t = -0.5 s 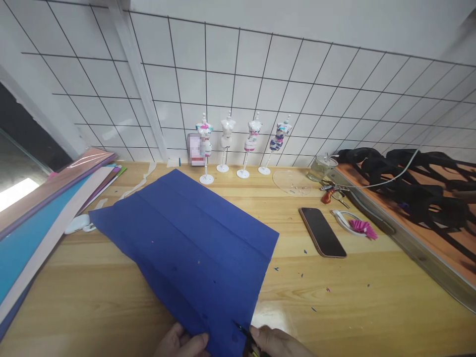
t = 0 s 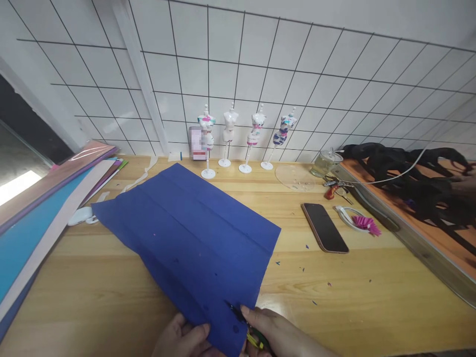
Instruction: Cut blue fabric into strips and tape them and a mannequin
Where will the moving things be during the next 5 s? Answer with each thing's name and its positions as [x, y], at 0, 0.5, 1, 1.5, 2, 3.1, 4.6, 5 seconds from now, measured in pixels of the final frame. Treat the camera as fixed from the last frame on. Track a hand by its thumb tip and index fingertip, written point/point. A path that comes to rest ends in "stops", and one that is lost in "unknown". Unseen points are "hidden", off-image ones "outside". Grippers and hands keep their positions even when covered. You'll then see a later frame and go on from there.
black and yellow thread snips: [245, 323] [243, 326] [238, 325] [235, 324] hidden [221, 307] [212, 297] [211, 296]
right hand: [241, 303]/[237, 338] [236, 304]/[239, 334] [230, 302]/[235, 334] [228, 302]/[229, 329] unknown

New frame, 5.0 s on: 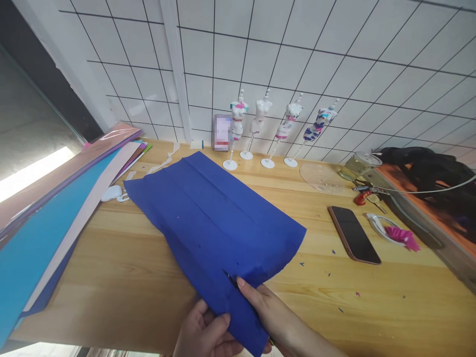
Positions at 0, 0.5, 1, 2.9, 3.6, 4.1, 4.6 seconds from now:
black and yellow thread snips: [238, 286] [233, 283] [236, 287] [230, 280] [222, 271] [216, 268] [211, 265]
left hand: [234, 307]/[230, 297] [233, 309]/[231, 297] [232, 309]/[228, 298] [202, 270]/[213, 270] [198, 270]/[203, 262] [197, 272]/[203, 263] [197, 274]/[203, 263]
right hand: [238, 275]/[227, 297] [235, 277]/[229, 303] [235, 275]/[235, 310] [224, 265]/[223, 297] [215, 256]/[216, 285] [212, 253]/[202, 282] [212, 255]/[198, 282]

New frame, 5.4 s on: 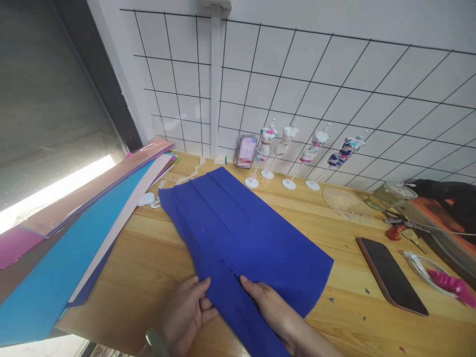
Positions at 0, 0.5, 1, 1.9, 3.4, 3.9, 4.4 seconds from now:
black and yellow thread snips: [241, 284] [238, 280] [234, 276] hidden [226, 266] [223, 262] [223, 262]
right hand: [240, 273]/[226, 298] [234, 270]/[226, 291] [229, 265]/[218, 278] unknown

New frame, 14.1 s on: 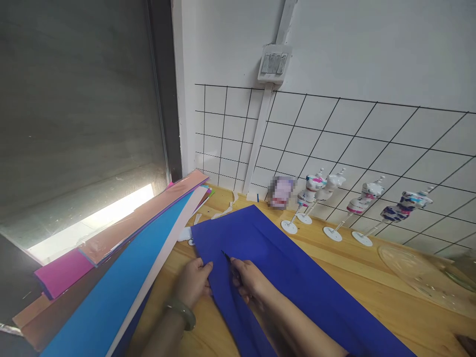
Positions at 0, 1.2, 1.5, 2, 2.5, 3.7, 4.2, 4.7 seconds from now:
dark blue fabric sheet: [279, 283] [291, 300] [307, 319] outside outside [338, 320] stops
black and yellow thread snips: [232, 264] [398, 328] [416, 342] outside outside [270, 318] [268, 316] [263, 313]
left hand: [219, 261]/[216, 266] [229, 267]/[220, 272] [230, 276]/[225, 278] outside [255, 293]/[240, 310] [248, 308]/[238, 304] stops
right hand: [231, 258]/[232, 278] [391, 337]/[393, 339] outside outside [334, 352]/outside [268, 303]/[276, 341] [269, 303]/[276, 339] [262, 299]/[270, 334]

